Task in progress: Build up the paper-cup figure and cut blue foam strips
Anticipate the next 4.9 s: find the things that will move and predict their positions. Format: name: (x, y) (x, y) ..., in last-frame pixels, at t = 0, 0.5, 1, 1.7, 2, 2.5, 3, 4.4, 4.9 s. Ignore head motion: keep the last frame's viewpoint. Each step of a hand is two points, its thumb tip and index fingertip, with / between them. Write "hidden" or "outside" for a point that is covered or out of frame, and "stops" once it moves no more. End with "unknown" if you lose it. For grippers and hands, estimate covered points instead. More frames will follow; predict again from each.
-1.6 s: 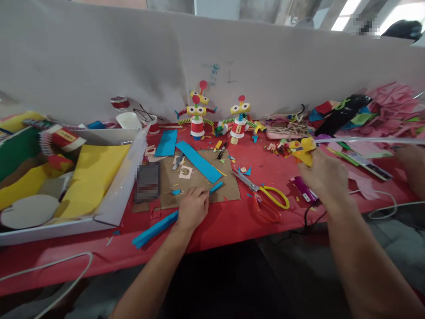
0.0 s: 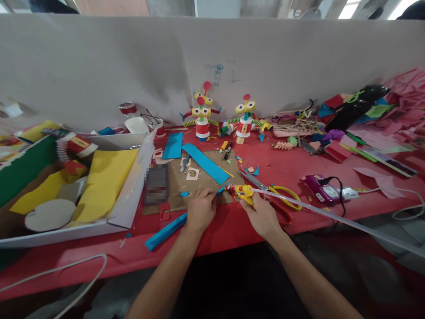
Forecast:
yellow hot glue gun: (244, 192) (247, 188) (273, 171) (278, 167) stops
narrow folded blue strip: (183, 219) (184, 218) (184, 218) (183, 219) (183, 219) (184, 218) (184, 219) (188, 144) (189, 143)
yellow-handled scissors: (274, 191) (274, 191) (274, 191) (268, 186) (256, 182) (250, 168) (255, 165) stops
red-handled scissors: (279, 207) (279, 207) (279, 207) (279, 207) (252, 192) (249, 178) (244, 180) stops
left hand: (215, 197)/(218, 195) (215, 197)/(218, 195) (215, 196)/(217, 195) (214, 196)/(217, 194) (213, 196)/(217, 195) (214, 197)/(217, 195) (215, 198)/(220, 194) (213, 149)/(207, 154) (218, 158)/(213, 162)
right hand: (244, 199)/(246, 195) (247, 195)/(250, 191) (267, 179)/(269, 180) (275, 203)/(271, 189) (261, 192)/(258, 184) (254, 178)/(253, 171) (235, 193)/(223, 190) (225, 156)/(226, 158) (221, 164)/(219, 169)

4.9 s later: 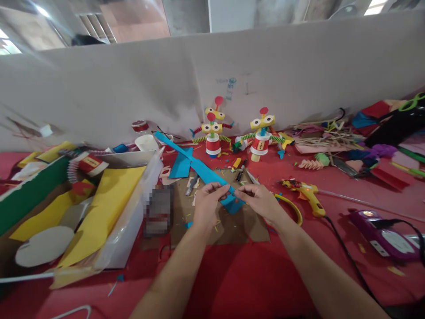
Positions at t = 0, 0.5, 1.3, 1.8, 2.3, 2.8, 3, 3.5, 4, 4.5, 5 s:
narrow folded blue strip: (197, 166) (196, 166) (207, 162) (243, 174) (252, 180) (254, 181) (249, 183) (240, 188) (237, 190) (234, 192) (229, 192)
left hand: (231, 185)/(225, 189) (228, 184)/(219, 188) (228, 184)/(226, 190) (237, 205)/(236, 209) (223, 205)/(231, 206) (230, 199)/(233, 201) (224, 199)/(229, 201) (231, 192)/(235, 195) (229, 192)/(232, 195) (228, 194)/(231, 197) (225, 193)/(228, 196)
right hand: (235, 191)/(232, 197) (233, 196)/(232, 201) (230, 200)/(232, 206) (234, 199)/(232, 194) (237, 195)/(237, 191) (238, 192)/(241, 189) (242, 188)/(245, 183) (242, 188)/(246, 183) (251, 181)/(256, 177) (258, 177)/(263, 174) (274, 167)/(279, 169)

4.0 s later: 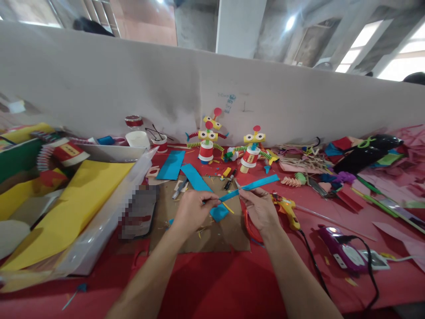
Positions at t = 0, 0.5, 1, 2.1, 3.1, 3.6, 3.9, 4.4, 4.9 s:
narrow folded blue strip: (226, 198) (223, 200) (219, 199) (231, 194) (195, 184) (216, 201) (219, 206) (213, 210) (223, 206)
left hand: (218, 200)/(221, 203) (217, 201)/(219, 204) (214, 200)/(217, 203) (226, 208)/(228, 200) (198, 186)/(196, 189) (217, 207)/(215, 208) (221, 211)/(217, 215) (219, 217)/(220, 213) (221, 211)/(220, 213)
right hand: (241, 191)/(245, 188) (247, 187)/(252, 185) (262, 180)/(266, 182) (225, 197)/(227, 207) (220, 221)/(218, 206) (221, 206)/(220, 202) (222, 200)/(223, 209) (244, 187)/(248, 188) (230, 196)/(231, 197)

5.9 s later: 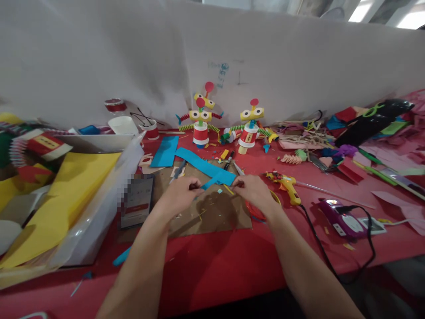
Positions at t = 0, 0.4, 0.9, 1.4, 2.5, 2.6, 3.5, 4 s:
yellow hot glue gun: (288, 185) (288, 185) (289, 187) hidden (255, 224) (254, 223) (244, 228) (274, 212)
narrow folded blue strip: (206, 186) (222, 197) (222, 213) (213, 213) (215, 213) (216, 213) (212, 216) (212, 215)
left hand: (203, 190)/(201, 194) (216, 203)/(219, 198) (217, 217)/(222, 207) (216, 216)/(221, 213) (214, 216)/(218, 212) (215, 216)/(218, 211) (206, 221)/(216, 215) (209, 220)/(214, 217)
right hand: (236, 188)/(234, 189) (260, 180)/(260, 184) (284, 190)/(289, 193) unknown

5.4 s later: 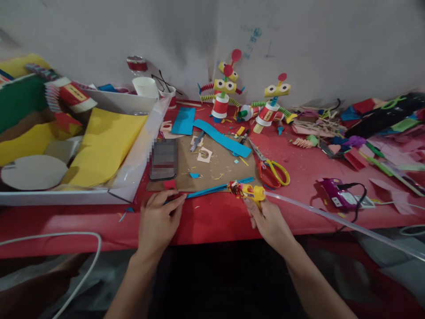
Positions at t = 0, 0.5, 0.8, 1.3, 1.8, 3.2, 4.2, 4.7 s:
yellow hot glue gun: (252, 192) (232, 198) (225, 199) (284, 182) (295, 155) hidden hidden (304, 144)
narrow folded blue strip: (207, 191) (204, 193) (198, 194) (212, 189) (219, 165) (256, 140) (258, 138) (243, 141)
left hand: (180, 202)/(187, 196) (181, 203)/(188, 196) (182, 203)/(189, 197) (180, 202)/(187, 197) (183, 187)/(184, 182) (224, 152)/(221, 157) (221, 148)/(223, 150) (212, 141)/(217, 144)
right hand: (246, 198)/(250, 213) (227, 204)/(226, 215) (220, 205)/(221, 216) (280, 181)/(278, 198) (292, 145)/(294, 154) (284, 128)/(284, 130) (283, 128)/(284, 130) (268, 137)/(272, 128)

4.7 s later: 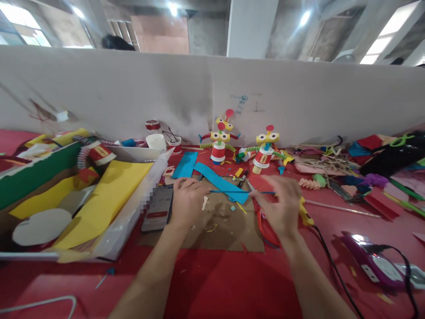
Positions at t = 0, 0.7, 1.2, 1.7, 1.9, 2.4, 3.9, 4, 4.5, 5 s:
narrow folded blue strip: (236, 192) (214, 192) (212, 195) (207, 192) (205, 190) (219, 193) (211, 195) (211, 196) (207, 186) (218, 193)
long wide blue strip: (220, 182) (220, 182) (220, 182) (220, 182) (220, 182) (220, 182) (220, 182) (219, 183) (241, 167) (233, 169)
left hand: (205, 191)/(212, 193) (232, 199)/(229, 204) (183, 174)/(180, 177) (214, 188)/(209, 192) (203, 182)/(202, 186) (185, 179)/(183, 180) (202, 195)/(201, 198) (202, 195)/(200, 196) (202, 191)/(205, 188) (219, 198)/(219, 186)
right hand: (260, 189)/(264, 180) (232, 206)/(229, 209) (236, 209)/(235, 213) (232, 212)/(233, 219) (244, 206)/(245, 213) (260, 206)/(264, 213) (244, 197)/(243, 193) (241, 199)/(243, 192) (264, 184)/(262, 185) (259, 186)/(260, 187)

